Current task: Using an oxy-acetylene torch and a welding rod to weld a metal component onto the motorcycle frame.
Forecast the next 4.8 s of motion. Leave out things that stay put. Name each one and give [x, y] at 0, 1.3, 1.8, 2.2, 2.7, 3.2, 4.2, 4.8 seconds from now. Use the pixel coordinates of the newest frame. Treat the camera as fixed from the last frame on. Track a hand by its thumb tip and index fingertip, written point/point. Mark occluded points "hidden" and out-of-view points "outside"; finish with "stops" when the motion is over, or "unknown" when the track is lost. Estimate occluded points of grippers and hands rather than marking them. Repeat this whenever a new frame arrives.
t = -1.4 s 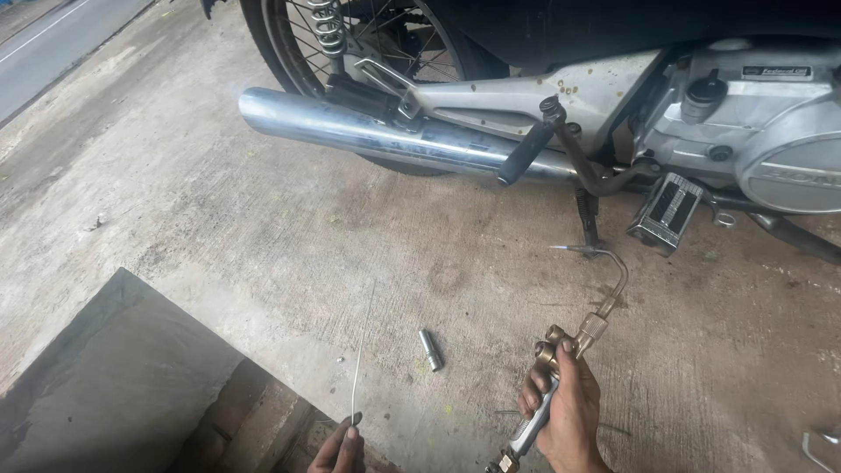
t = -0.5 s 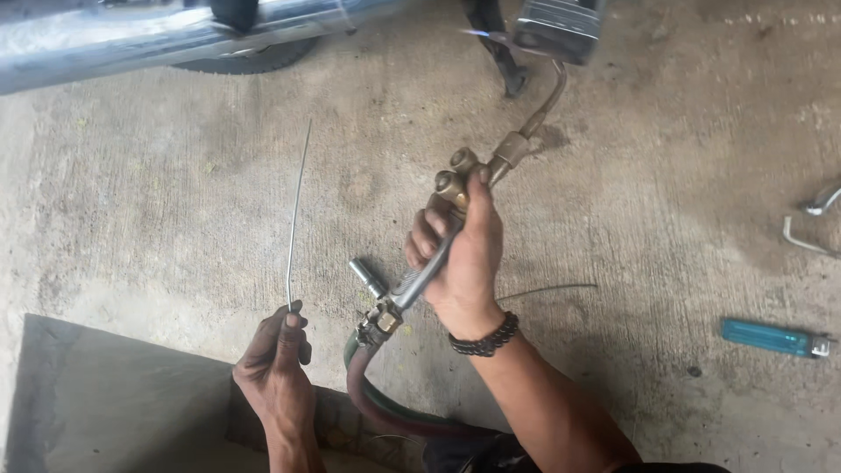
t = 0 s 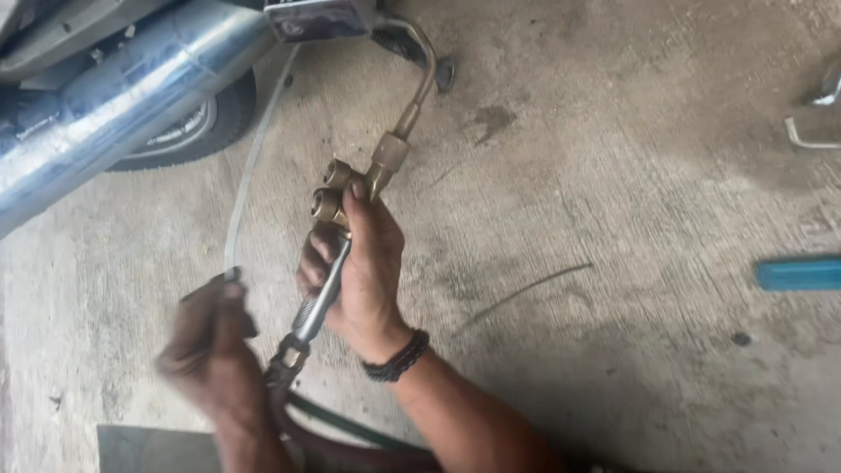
brass oxy-acetylene welding torch: [359, 210] [353, 186] stops
long silver welding rod: [235, 230] [245, 202] [247, 186] [244, 184] [253, 186] [259, 184] [263, 188] [268, 187]
left hand: [239, 299]/[242, 307] [240, 249]/[237, 245] [248, 232]/[234, 221] [246, 227]/[238, 219] [252, 229]/[240, 223] [253, 229]/[248, 226] [256, 230]/[253, 227] [260, 228]/[257, 225]
right hand: [362, 208]/[323, 209] [327, 189]/[318, 192] [334, 182]/[327, 183] [326, 186]/[316, 182] stops

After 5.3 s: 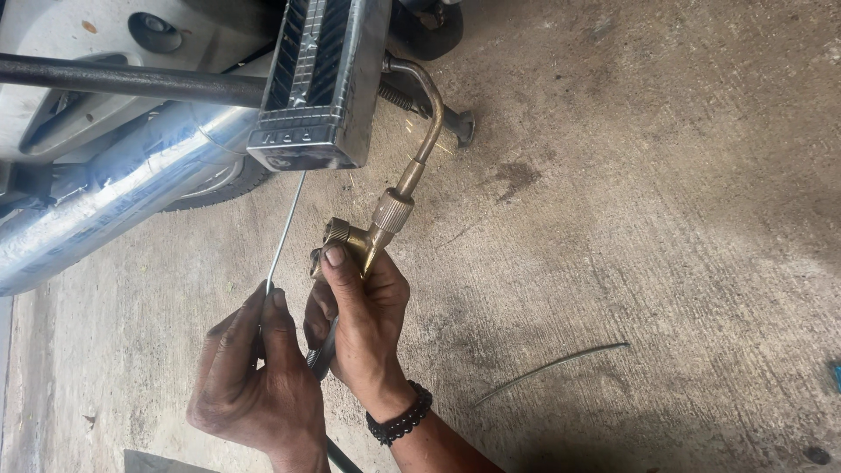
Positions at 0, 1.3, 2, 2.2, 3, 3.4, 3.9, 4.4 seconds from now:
brass oxy-acetylene welding torch: [368, 255] [369, 252] [371, 252] [369, 253] [375, 251] [376, 252] [371, 256] [427, 307]
long silver welding rod: [277, 259] [283, 258] [286, 259] [286, 258] [288, 255] [289, 255] [286, 260] [308, 374]
left hand: [269, 299]/[265, 297] [274, 295]/[265, 295] [274, 295]/[268, 299] [276, 293]/[267, 296] [278, 288]/[270, 289] [280, 289]/[271, 290] [278, 296]/[270, 297] [319, 417]/[339, 425]
right hand: [332, 258]/[327, 250] [338, 253]/[338, 235] [344, 253]/[340, 236] [342, 253]/[340, 237] [347, 250]/[344, 236] [348, 251]/[343, 233] [345, 255]/[340, 239] [402, 304]/[387, 332]

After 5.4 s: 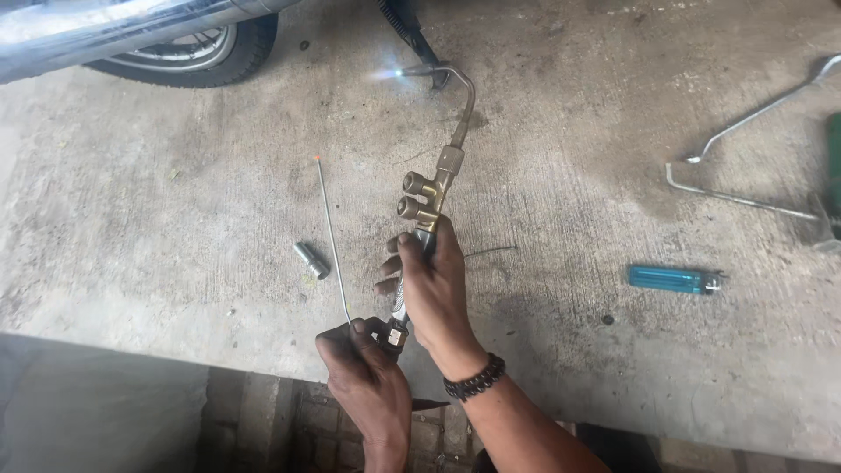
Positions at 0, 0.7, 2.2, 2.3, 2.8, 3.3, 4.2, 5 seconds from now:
brass oxy-acetylene welding torch: [430, 214] [455, 135] [438, 110] stops
long silver welding rod: [338, 276] [340, 175] [387, 103] [387, 102] [384, 102] [379, 105] stops
left hand: [361, 332]/[364, 341] [352, 224]/[343, 223] [383, 131]/[388, 130] [383, 131]/[388, 129] [380, 131]/[384, 129] [377, 134]/[378, 131] stops
right hand: [407, 247]/[406, 228] [420, 130]/[426, 160] [443, 104]/[413, 122] [446, 102]/[418, 122] [446, 101]/[412, 111] [441, 103]/[413, 123] [442, 106]/[417, 135] [440, 107]/[418, 138]

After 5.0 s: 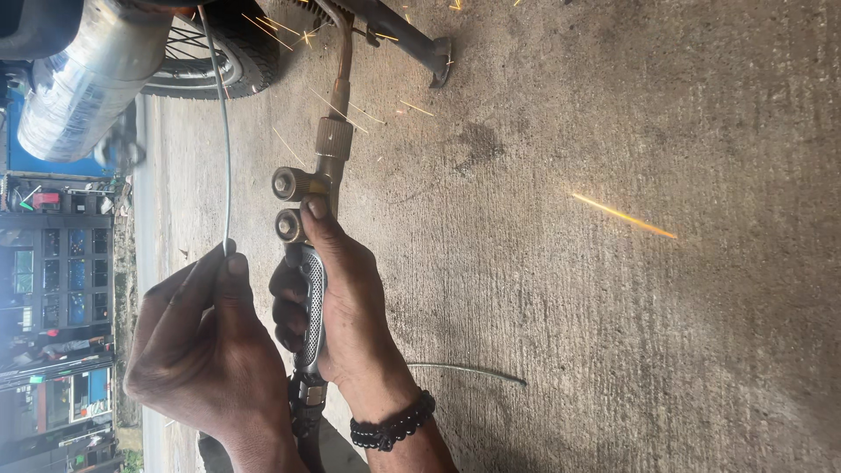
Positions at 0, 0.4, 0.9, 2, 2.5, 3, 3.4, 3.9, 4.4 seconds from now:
brass oxy-acetylene welding torch: [322, 208] [310, 237] [249, 317] [190, 270] [202, 256] stops
long silver welding rod: [227, 214] [193, 267] [165, 316] [84, 260] [85, 255] [85, 257] [88, 256] [96, 247] [97, 245]
left hand: [232, 263]/[222, 266] [199, 337]/[191, 325] [181, 376]/[176, 363] [92, 274]/[92, 266] [91, 267]/[99, 263] [88, 271]/[96, 262] [92, 271]/[101, 264] [102, 261]/[107, 255] [101, 264]/[110, 251]
right hand: [316, 207]/[288, 263] [299, 251]/[270, 273] [216, 324]/[240, 337] [135, 272]/[178, 213] [151, 254]/[192, 205] [162, 242]/[193, 211] [160, 246]/[198, 198] [156, 248]/[192, 208] [159, 246]/[193, 217]

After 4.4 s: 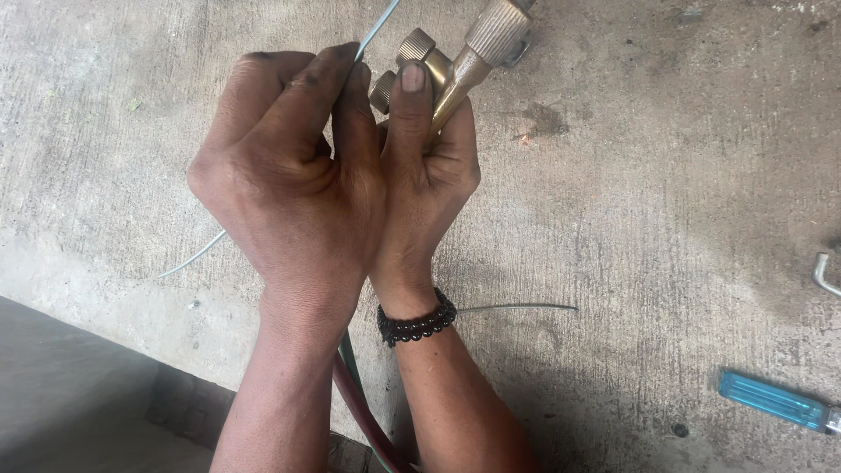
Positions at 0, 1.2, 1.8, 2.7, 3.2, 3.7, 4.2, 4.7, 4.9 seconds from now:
brass oxy-acetylene welding torch: [438, 113] [439, 112] [438, 113] [489, 319] outside outside hidden outside outside
long silver welding rod: [361, 47] [367, 46] [366, 44] [243, 245] [262, 274] [328, 231] [328, 111] outside outside
left hand: [342, 75]/[365, 63] [348, 67]/[369, 60] [350, 66]/[370, 56] [236, 288]/[245, 276] [242, 327]/[254, 315] [319, 283]/[328, 276] [300, 193]/[308, 176] [315, 72]/[309, 46] [314, 75]/[315, 66]
right hand: [420, 83]/[400, 74] [420, 83]/[405, 72] [419, 83]/[413, 60] [455, 315]/[447, 289] outside/[784, 453] unknown

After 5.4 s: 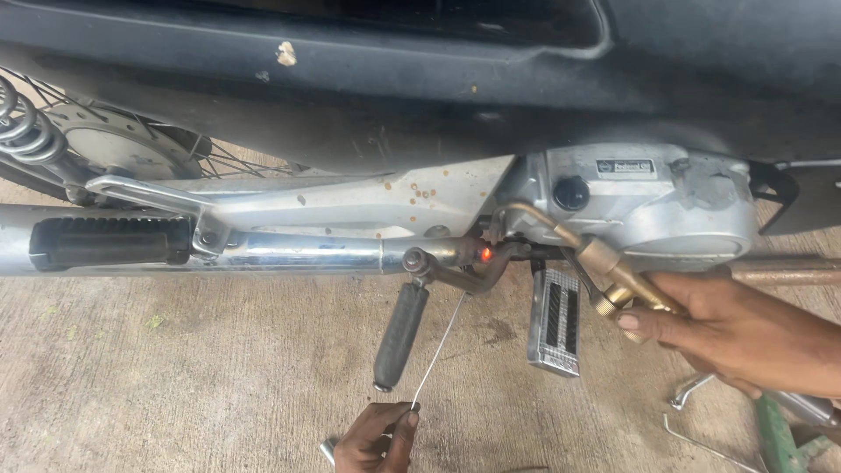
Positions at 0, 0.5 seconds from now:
brass oxy-acetylene welding torch: [650, 297] outside
long silver welding rod: [427, 374] [418, 430]
left hand: [415, 427]/[417, 416] [402, 467]/[413, 444]
right hand: [629, 333]/[609, 322] outside

